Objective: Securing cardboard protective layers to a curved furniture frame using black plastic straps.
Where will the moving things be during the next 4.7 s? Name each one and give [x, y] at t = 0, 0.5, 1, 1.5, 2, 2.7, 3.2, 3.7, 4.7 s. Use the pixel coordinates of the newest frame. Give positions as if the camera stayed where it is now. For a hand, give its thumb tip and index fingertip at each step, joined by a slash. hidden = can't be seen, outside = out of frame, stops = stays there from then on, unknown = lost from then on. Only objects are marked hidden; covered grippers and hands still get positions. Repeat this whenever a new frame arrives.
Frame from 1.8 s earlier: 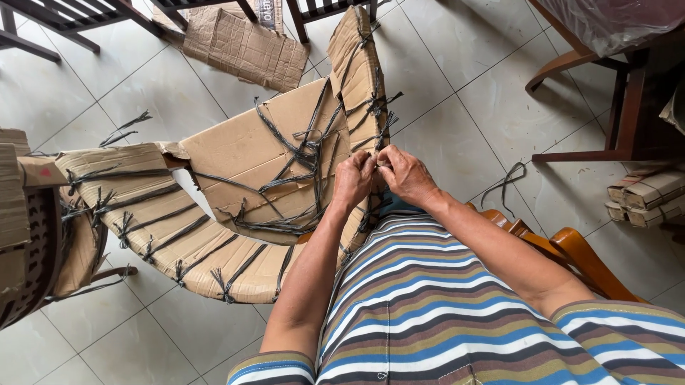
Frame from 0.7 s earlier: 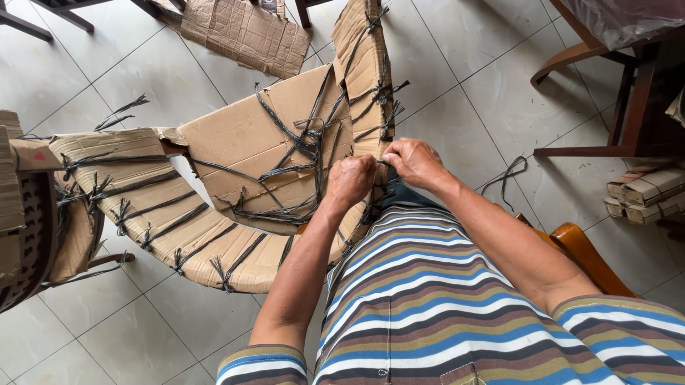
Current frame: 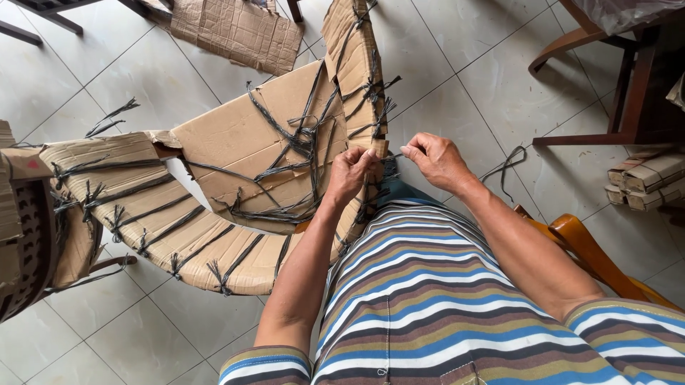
black plastic strap: [386, 157] [380, 147] [374, 149] [375, 149] [371, 148] [368, 145] [370, 147] [375, 153] [373, 156]
left hand: [376, 149]/[379, 158] [382, 158]/[381, 156] [381, 157]/[378, 157] [376, 147]/[375, 153] [370, 145]/[373, 153] [372, 156]/[361, 137] [371, 155]/[365, 136] [372, 158]/[371, 153] [376, 162]/[371, 162]
right hand: [405, 148]/[408, 156] [386, 118]/[375, 127] [380, 147]/[374, 152] [384, 145]/[381, 149] [377, 151]/[379, 153] [375, 150]/[371, 149] [374, 151]/[370, 149] [380, 151]/[380, 155] [379, 155]/[379, 156]

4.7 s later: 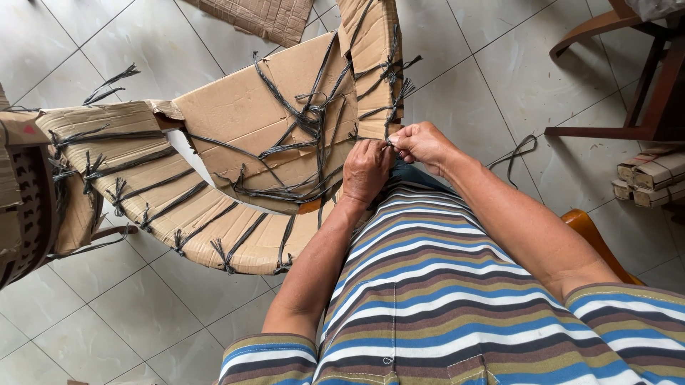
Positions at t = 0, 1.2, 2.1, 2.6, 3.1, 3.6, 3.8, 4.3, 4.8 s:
cardboard-wrapped curved chair: [260, 150] [260, 150] [270, 168] [268, 169] [274, 170] [288, 159] [280, 164] [276, 160] [276, 160]
black plastic strap: [386, 141] [368, 140] [368, 140] [368, 140] [368, 140] [368, 140] [368, 140] hidden hidden
left hand: [389, 148]/[384, 147] [345, 182]/[342, 181] [266, 233]/[265, 233] [264, 234]/[263, 232] [247, 242]/[210, 251] [247, 244]/[228, 243] [247, 244]/[229, 242] [240, 244]/[225, 242] [235, 246]/[222, 242]
right hand: [391, 140]/[391, 140] [426, 122]/[423, 121] [396, 129]/[408, 114] [395, 128]/[403, 119] [404, 124]/[414, 115] [411, 119]/[428, 123] [393, 124]/[426, 148] [327, 169]/[335, 166] [344, 156]/[339, 147]

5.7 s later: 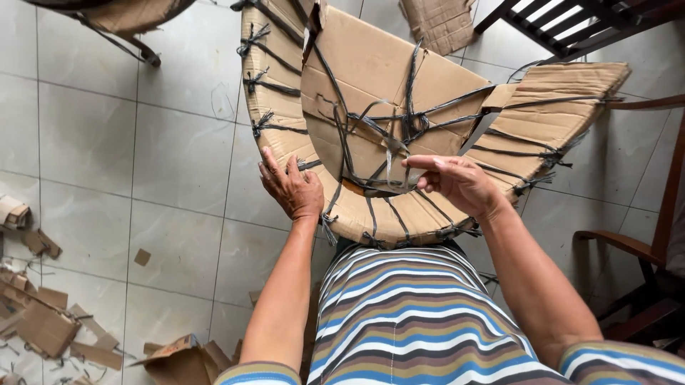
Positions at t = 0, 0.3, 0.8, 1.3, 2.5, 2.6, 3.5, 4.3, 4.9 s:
black plastic strap: [383, 160] [397, 184] [419, 187] [397, 197] [440, 226] [429, 235] [458, 215] [447, 214] [561, 272]
left hand: [305, 174]/[293, 157] [361, 198]/[366, 168] [363, 182]/[366, 184] [352, 171]/[365, 188] [384, 207]/[372, 176] [417, 231]/[423, 200] [351, 145]/[349, 153] [427, 172]/[422, 178] [433, 188]/[430, 190]
right hand: [437, 162]/[411, 157] [440, 203]/[409, 196] [553, 216]/[527, 192] [452, 203]/[448, 184] [541, 217]/[516, 223] [463, 231]/[445, 242] [560, 265]/[548, 284] [479, 250]/[461, 244] [610, 240]/[598, 231]

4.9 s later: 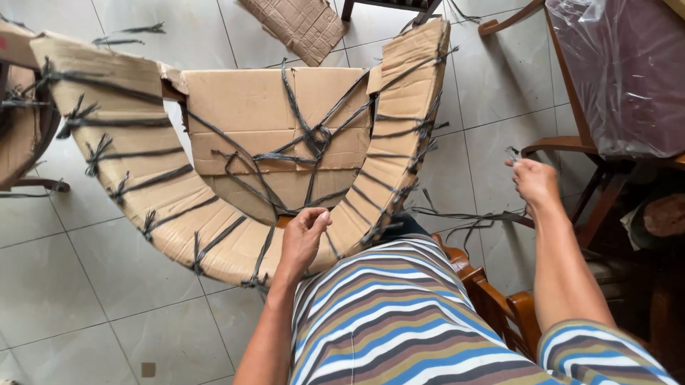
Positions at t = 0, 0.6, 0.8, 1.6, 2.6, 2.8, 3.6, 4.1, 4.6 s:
black plastic strap: [492, 217] [432, 121] hidden hidden [443, 94] [449, 91] [457, 73] [460, 68] [451, 82]
left hand: [326, 214]/[330, 213] [380, 162]/[374, 160] [368, 144]/[364, 144] [373, 110]/[376, 118] [384, 76]/[393, 84] [391, 75]/[397, 84] [438, 75]/[444, 90] [434, 73]/[440, 87] [432, 78]/[439, 92]
right hand: [519, 167]/[508, 162] [408, 119]/[401, 120] [392, 118]/[386, 121] [388, 125]/[384, 131] [455, 102]/[451, 117] [467, 100]/[461, 114] [479, 46]/[475, 71] [484, 54]/[474, 44] [467, 78]/[461, 72]

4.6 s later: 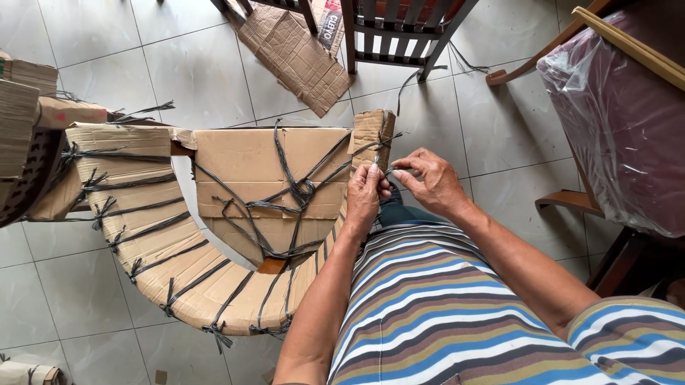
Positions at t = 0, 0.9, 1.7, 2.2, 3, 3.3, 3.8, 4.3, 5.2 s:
black plastic strap: [389, 171] [392, 169] [393, 166] [397, 168] [401, 170] [402, 172] [402, 172] [404, 172] [395, 173]
left hand: [375, 164]/[383, 176] [377, 164]/[385, 176] [382, 166]/[389, 179] [378, 169]/[384, 182] [382, 169]/[390, 182] [386, 170]/[393, 183] [387, 171]/[394, 183] [386, 169]/[393, 182] [383, 165]/[390, 177]
right hand: [396, 172]/[394, 166] [402, 163]/[401, 150] [392, 157]/[389, 167] [505, 123]/[496, 139] [440, 153]/[443, 163] [405, 163]/[409, 178] [388, 179]/[390, 186] [416, 160]/[415, 174] [401, 157]/[397, 166]

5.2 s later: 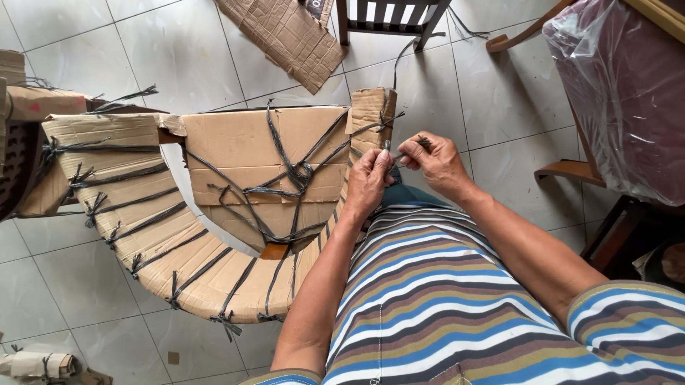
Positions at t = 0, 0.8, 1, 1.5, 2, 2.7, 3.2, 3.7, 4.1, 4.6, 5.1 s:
black plastic strap: [398, 157] [382, 165] [369, 159] [365, 158] [383, 165] [381, 157] [383, 155] [372, 155] [365, 160] stops
left hand: [385, 150]/[393, 162] [386, 164]/[393, 167] [353, 152]/[366, 160] [346, 147]/[355, 154] [389, 166]/[392, 177] [373, 156]/[372, 167] [372, 154]/[369, 169] [366, 145]/[369, 156] [354, 137]/[357, 156] [361, 136]/[362, 141] [360, 158]/[360, 152]
right hand: [405, 141]/[400, 150] [372, 163]/[375, 165] [383, 153]/[381, 137] [400, 160]/[392, 146] [396, 179]/[383, 164] [397, 143]/[396, 153] [400, 145]/[392, 128] [374, 164]/[376, 146] [372, 168]/[376, 169] [372, 165]/[375, 162] [376, 162]/[374, 166]

